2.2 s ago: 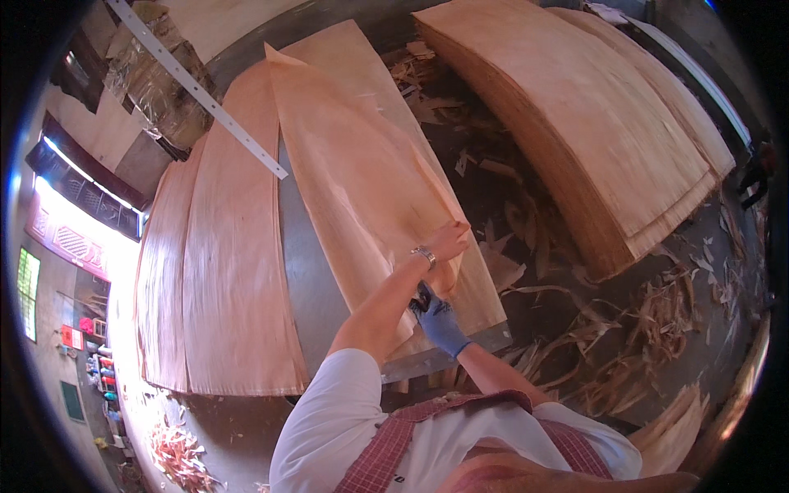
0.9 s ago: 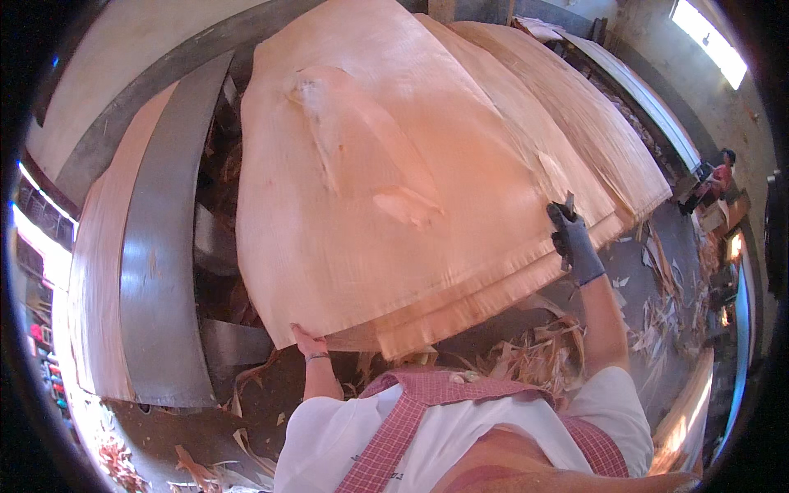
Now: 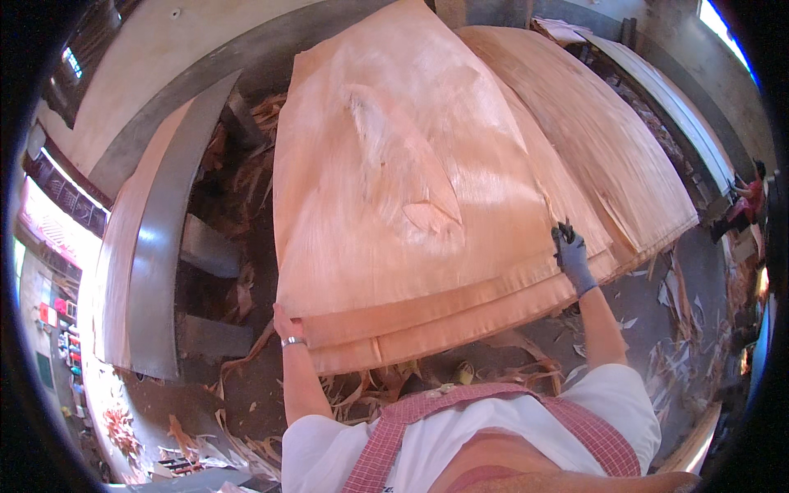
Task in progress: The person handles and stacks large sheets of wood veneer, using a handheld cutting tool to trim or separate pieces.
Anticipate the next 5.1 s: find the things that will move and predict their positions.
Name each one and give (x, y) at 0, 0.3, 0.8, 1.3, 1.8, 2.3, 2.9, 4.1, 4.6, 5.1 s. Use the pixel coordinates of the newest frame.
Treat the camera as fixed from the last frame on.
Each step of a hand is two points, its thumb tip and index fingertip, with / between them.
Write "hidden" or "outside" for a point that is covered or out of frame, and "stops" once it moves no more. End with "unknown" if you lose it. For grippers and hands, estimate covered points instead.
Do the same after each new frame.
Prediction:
large veneer sheet with patches: (407, 185) (420, 196) (426, 199) (424, 199) (424, 199) (424, 240) (421, 254) (435, 236) (450, 205) (450, 205)
thin bamboo stick: hidden hidden hidden hidden hidden hidden hidden hidden (565, 239) (617, 233)
small utility knife: (567, 230) (571, 257) (563, 260) (556, 257) (555, 256) (557, 261) (559, 264) (556, 268) (579, 314) (629, 324)
left hand: (275, 304)/(283, 296) (291, 321)/(300, 312) (323, 322)/(327, 318) (337, 331)/(325, 329) (339, 318)/(332, 321) (314, 330)/(316, 331) (294, 335)/(295, 339) (309, 326)/(297, 326) (438, 311)/(428, 288) (429, 239)/(406, 228)
right hand: (557, 231)/(558, 230) (562, 254)/(568, 249) (559, 261)/(565, 254) (554, 258)/(558, 252) (550, 253)/(555, 247) (553, 260)/(556, 250) (554, 261)/(557, 250) (551, 267)/(558, 257) (573, 313)/(581, 314) (624, 321)/(627, 322)

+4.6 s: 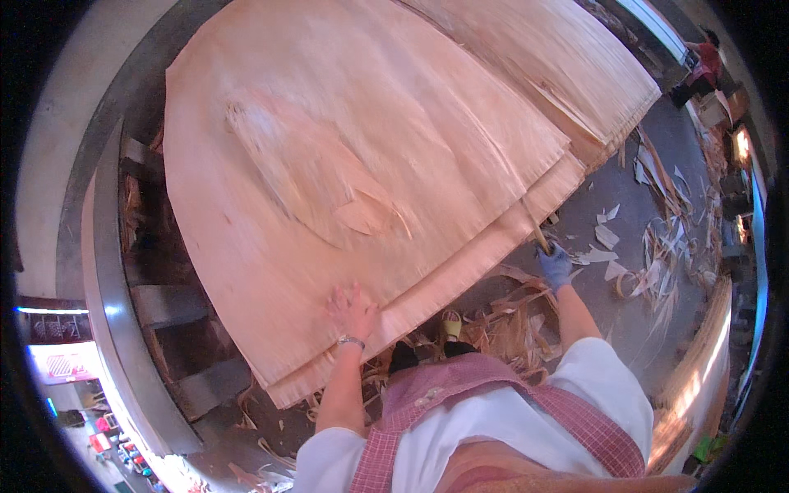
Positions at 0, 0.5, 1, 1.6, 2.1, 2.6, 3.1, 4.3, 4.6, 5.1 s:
large veneer sheet with a hole: (109, 348) (109, 348) (109, 348) (109, 348) (109, 348) (109, 348) (109, 348) (147, 424) (145, 422) (127, 419)
thin bamboo stick: (499, 160) (566, 136) (418, 105) (412, 98) (220, 222) (117, 342) (130, 417) (138, 433) (135, 425) hidden
small utility knife: (544, 246) (609, 246) (484, 207) hidden hidden (212, 373) (182, 441) (166, 441) (149, 438) (130, 443)
narrow veneer scrap strip: (265, 154) (265, 154) (240, 164) (257, 441) outside outside outside hidden hidden hidden
left hand: (373, 308)/(353, 287) (328, 232)/(299, 232) (280, 214)/(276, 216) (291, 464)/(284, 462) outside outside outside (160, 459)/(164, 463) stops
right hand: (537, 249)/(547, 244) (602, 244)/(606, 243) (478, 202)/(489, 210) (477, 206)/(476, 202) (372, 248)/(382, 256) (207, 378)/(214, 379) (172, 436)/(179, 439) (165, 442)/(163, 437) (150, 441)/(147, 433) (132, 447)/(129, 439)

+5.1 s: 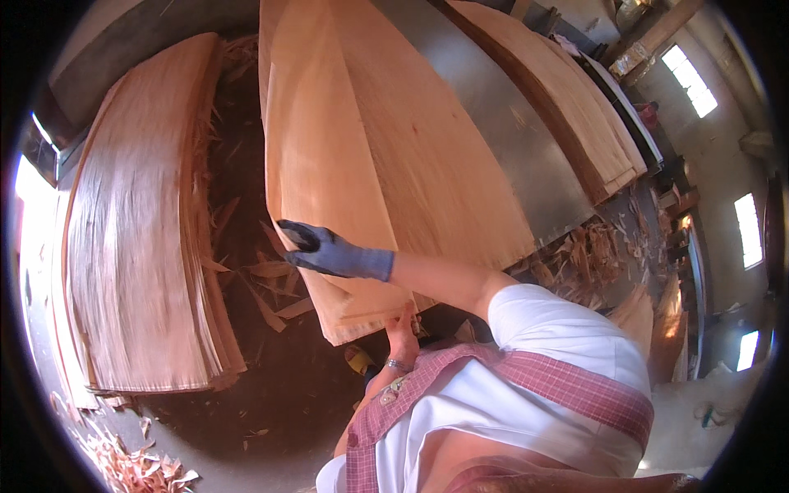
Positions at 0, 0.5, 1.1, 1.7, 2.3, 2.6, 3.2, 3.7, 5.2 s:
large veneer sheet with a hole: (333, 173) (339, 203) (413, 165) (482, 158) (504, 143) (513, 141) (524, 147) stops
thin bamboo stick: hidden hidden hidden hidden hidden hidden (568, 171) (544, 153) hidden
small utility knife: (296, 234) (430, 289) (574, 174) (596, 228) (590, 188) (588, 180) (590, 206) (577, 228) (567, 185)
left hand: (408, 302)/(409, 301) (408, 306)/(417, 306) (354, 373)/(362, 340) (434, 357)/(431, 349) (475, 259)/(479, 263) (491, 265)/(494, 269) (557, 218)/(550, 200) (559, 219)/(548, 203) (585, 314)/(581, 318)
right hand: (296, 254)/(291, 222) (414, 283)/(423, 290) (568, 173)/(563, 179) (592, 226)/(589, 223) (588, 185)/(584, 187) (587, 179)/(586, 184) (588, 203)/(587, 204) (576, 227)/(575, 227) (568, 185)/(564, 180)

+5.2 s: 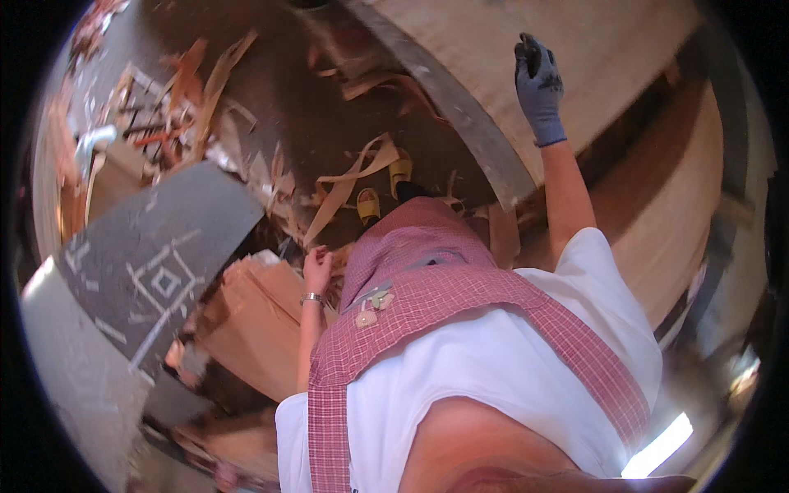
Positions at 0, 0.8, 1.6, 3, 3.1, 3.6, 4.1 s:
small utility knife: (526, 55) (489, 238) (508, 214) (751, 182) (741, 172) (694, 77) hidden
curled veneer scrap strip: (345, 185) (376, 177) (376, 177) hidden hidden hidden hidden
veneer patch piece: hidden hidden hidden (728, 134) (724, 122) (691, 18) outside
left hand: (328, 251)/(324, 246) (569, 123)/(579, 102) (571, 124)/(571, 97) (731, 112)/(725, 99) unknown
right hand: (526, 53)/(532, 42) (490, 241)/(490, 240) (506, 212)/(510, 208) (764, 191)/(763, 180) (747, 175)/(745, 166) (695, 76)/(691, 68) unknown

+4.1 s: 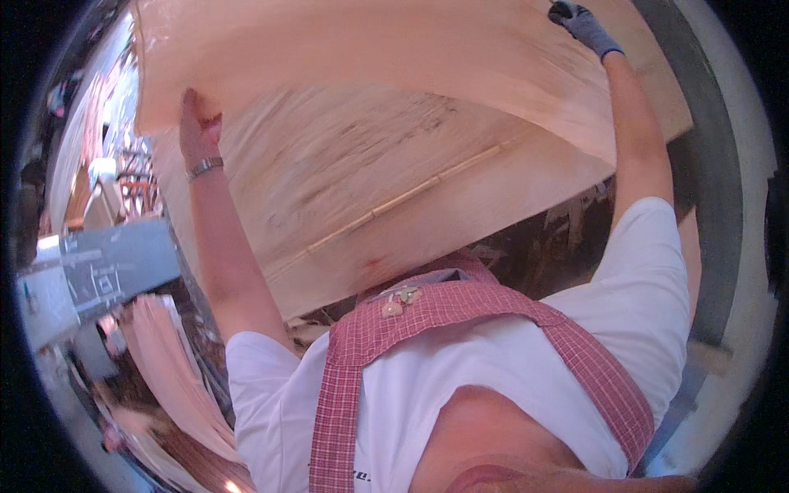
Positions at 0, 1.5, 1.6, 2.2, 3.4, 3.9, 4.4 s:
small utility knife: (558, 12) (462, 105) (465, 98) (306, 110) (292, 164) (473, 87) (225, 148)
veneer patch piece: (370, 43) (286, 119) (279, 121) (234, 159) outside stops
left hand: (185, 98)/(188, 97) (205, 227)/(200, 235) (205, 225)/(200, 234) (206, 208)/(188, 213) (256, 169)/(232, 165) (241, 193)/(219, 185) (250, 168)/(223, 169)
right hand: (545, 13)/(550, 8) (458, 109)/(452, 91) (456, 104)/(452, 84) (315, 117)/(309, 111) (306, 161)/(302, 155) (479, 89)/(475, 89) (237, 138)/(233, 138)

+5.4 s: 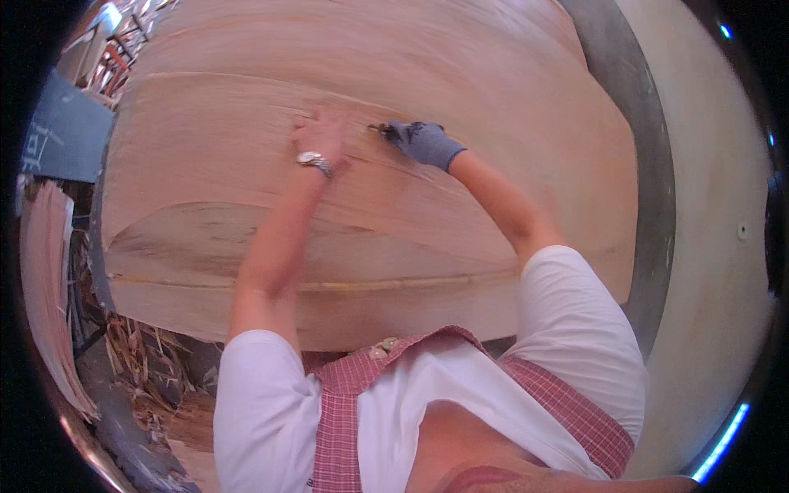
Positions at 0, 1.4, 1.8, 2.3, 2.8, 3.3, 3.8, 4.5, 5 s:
small utility knife: (383, 129) (514, 300) (520, 175) (536, 154) hidden hidden hidden (175, 78) (159, 44)
long looped veneer offcut: hidden (391, 229) (333, 237) (206, 349) hidden hidden hidden (142, 178) (142, 178)
white perforated tape strip: hidden hidden hidden hidden hidden hidden hidden (147, 80) (225, 15)
left hand: (332, 149)/(324, 104) (383, 146)/(383, 102) (250, 203)/(254, 185) (127, 463)/(127, 464) unknown
right hand: (402, 141)/(399, 130) (517, 308)/(515, 297) (521, 180)/(519, 176) (525, 158)/(530, 158) unknown

